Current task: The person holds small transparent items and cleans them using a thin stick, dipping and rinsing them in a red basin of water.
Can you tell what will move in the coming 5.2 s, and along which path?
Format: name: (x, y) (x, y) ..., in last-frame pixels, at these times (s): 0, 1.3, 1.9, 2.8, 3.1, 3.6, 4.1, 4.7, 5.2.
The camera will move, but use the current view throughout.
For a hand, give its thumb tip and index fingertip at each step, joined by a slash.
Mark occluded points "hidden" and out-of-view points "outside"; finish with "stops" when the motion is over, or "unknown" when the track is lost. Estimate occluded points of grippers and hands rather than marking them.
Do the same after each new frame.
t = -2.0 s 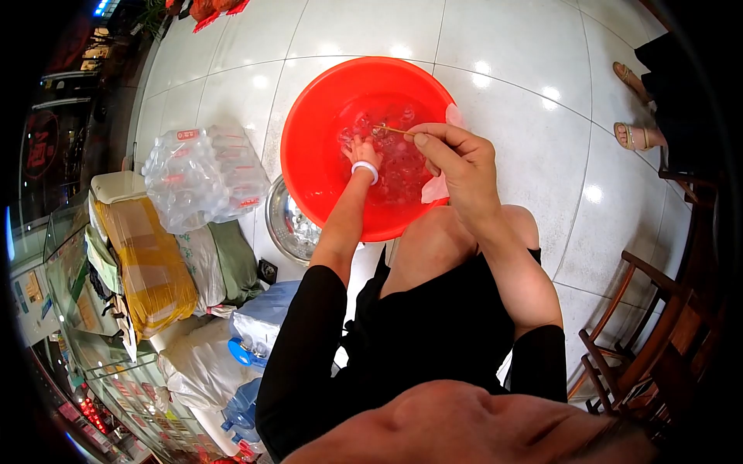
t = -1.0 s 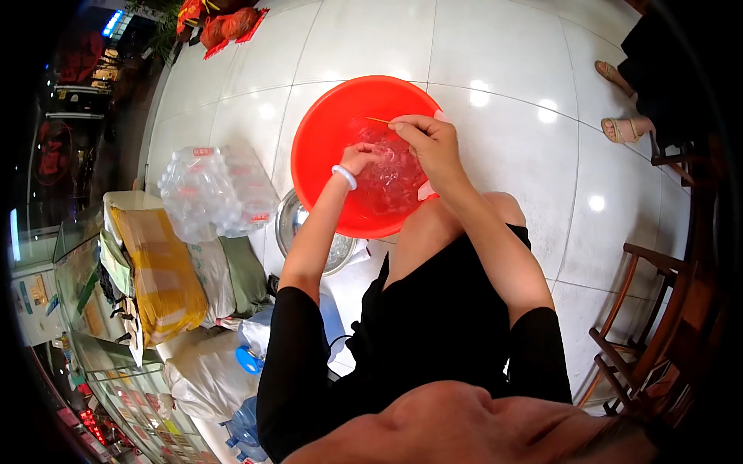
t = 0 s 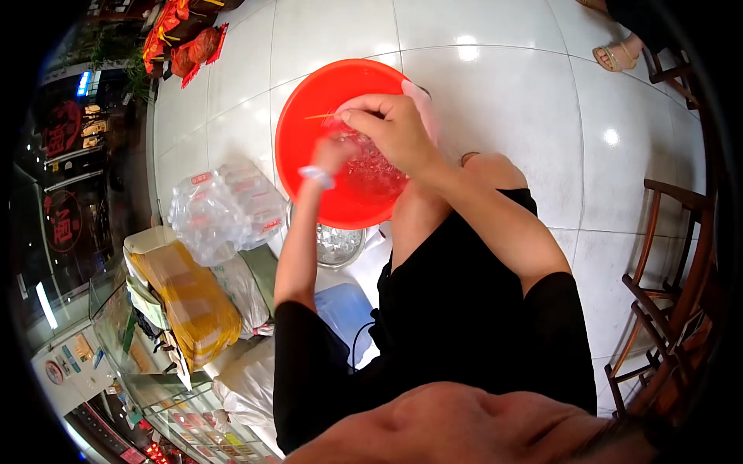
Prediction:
thin wooden toothpick: (320, 116) (327, 114) (330, 114) (330, 127) (331, 130) (329, 133) stops
small clear shot glass: hidden hidden (346, 152) (296, 198) (285, 207) (290, 205) (296, 188) (293, 179) (294, 178)
left hand: (351, 150)/(346, 143) (346, 190)/(342, 185) (352, 161)/(356, 148) (271, 187)/(296, 169) (264, 204)/(286, 168) (267, 192)/(296, 177) (277, 177)/(300, 165) (277, 188)/(300, 165) (271, 194)/(294, 163)
right hand: (346, 118)/(337, 118) (350, 119)/(344, 121) (355, 116)/(350, 117) (351, 125)/(346, 127) (351, 129)/(346, 131) stops

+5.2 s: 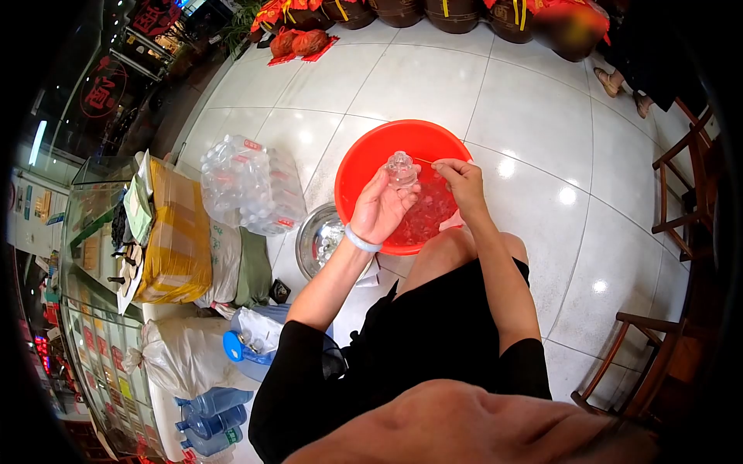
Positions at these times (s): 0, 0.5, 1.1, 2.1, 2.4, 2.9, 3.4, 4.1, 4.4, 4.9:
thin wooden toothpick: (425, 161) (424, 161) (428, 161) (419, 173) (423, 171) (421, 178) (422, 176) (431, 177) (432, 177) (432, 170)
small clear shot glass: (401, 169) (407, 174) (396, 175) (401, 179) (398, 182) (402, 187) (407, 186) (417, 184) stops
left hand: (379, 169)/(405, 161) (401, 183)/(409, 163) (365, 168)/(395, 171) (381, 174)/(401, 167) (376, 174)/(399, 172) (380, 175)/(404, 179) (388, 171)/(411, 179) (406, 180)/(412, 168) (414, 190)/(414, 168) (403, 171)/(419, 169)

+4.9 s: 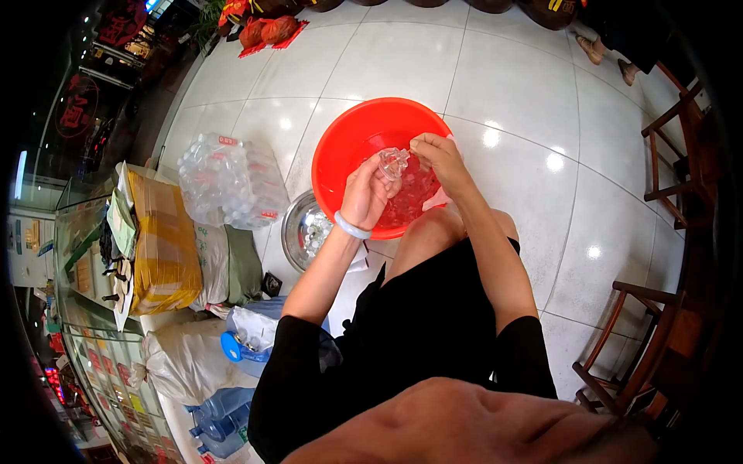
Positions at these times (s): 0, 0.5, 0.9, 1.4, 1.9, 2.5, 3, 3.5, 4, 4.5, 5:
thin wooden toothpick: (407, 151) (403, 154) (404, 157) (406, 161) (403, 158) (402, 163) (404, 162) (405, 160) (399, 161) (395, 162) (385, 175)
small clear shot glass: (392, 164) (386, 166) (390, 170) (396, 176) (390, 173) (393, 178) (394, 176) (393, 171) (386, 172) (383, 169) (373, 182)
left hand: (376, 155)/(393, 151) (367, 155)/(388, 156) (376, 162)/(388, 153) (402, 192)/(393, 165) (394, 184)/(388, 162) (396, 194)/(392, 168) (396, 192)/(392, 165) (394, 186)/(388, 159) (371, 168)/(378, 154) (376, 171)/(376, 160) (365, 175)/(365, 170)
right hand: (414, 144)/(410, 151) (411, 147)/(405, 152) (408, 152)/(404, 153) (410, 149)/(408, 160) (405, 151)/(406, 160) (402, 155)/(403, 161) (406, 155)/(405, 162) (409, 152)/(411, 160) (400, 155)/(399, 164) (399, 157)/(397, 164) (392, 180)/(389, 176)

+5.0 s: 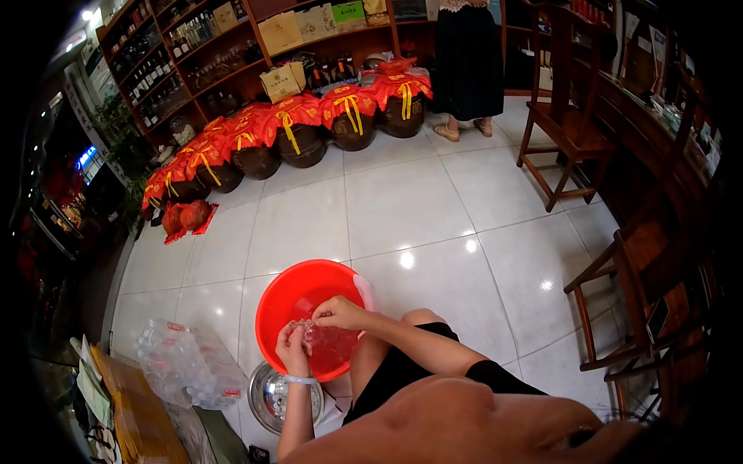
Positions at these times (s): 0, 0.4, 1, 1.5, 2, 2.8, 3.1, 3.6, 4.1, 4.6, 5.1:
left hand: (298, 326)/(296, 323) (290, 324)/(298, 325) (294, 322)/(299, 322) (294, 324)/(301, 326) (286, 325)/(303, 327) (289, 326)/(306, 327) (287, 328)/(307, 332) (286, 328)/(306, 333) (287, 327)/(303, 332) (292, 328)/(305, 330) (282, 330)/(305, 334)

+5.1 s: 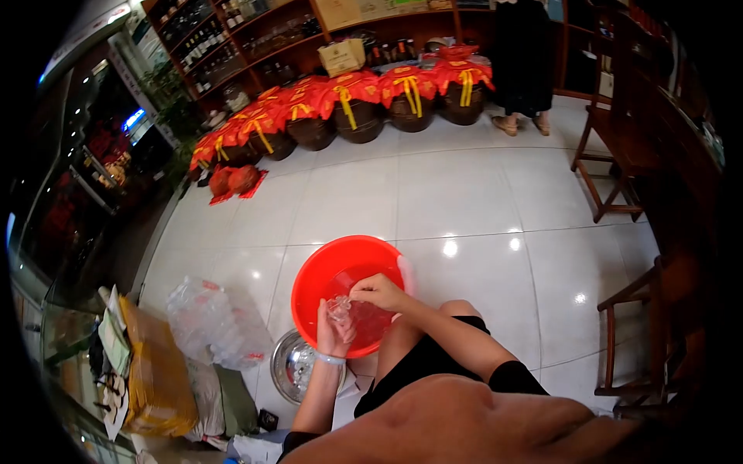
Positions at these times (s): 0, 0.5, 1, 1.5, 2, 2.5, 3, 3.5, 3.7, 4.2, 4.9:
small clear shot glass: (339, 307) (343, 307) (343, 307) (344, 308) (343, 308) (345, 312) (339, 310) (341, 296) stops
left hand: (319, 301)/(342, 308) (332, 302)/(339, 309) (324, 304)/(341, 308) (343, 308)/(343, 306) (339, 309)/(340, 307) (331, 308)/(343, 314) (327, 308)/(341, 313) (331, 298)/(339, 293) (350, 304)/(333, 285) (341, 311)/(340, 296) (349, 310)/(340, 290)

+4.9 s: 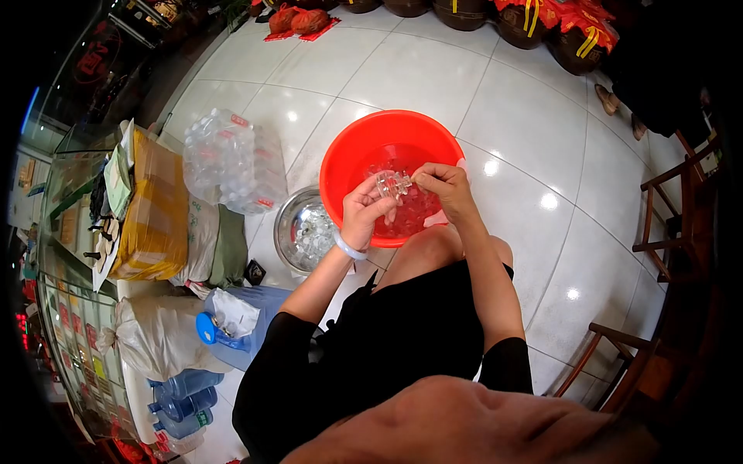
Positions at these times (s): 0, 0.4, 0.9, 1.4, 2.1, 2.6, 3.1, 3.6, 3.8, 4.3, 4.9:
left hand: (395, 203)/(394, 175) (399, 205)/(389, 172) (395, 206)/(390, 175) (402, 210)/(389, 171) (405, 203)/(399, 178) (409, 217)/(397, 183) (394, 196)/(401, 202) (374, 182)/(399, 196) (384, 190)/(399, 199) (400, 200)/(403, 194) (382, 194)/(391, 201)

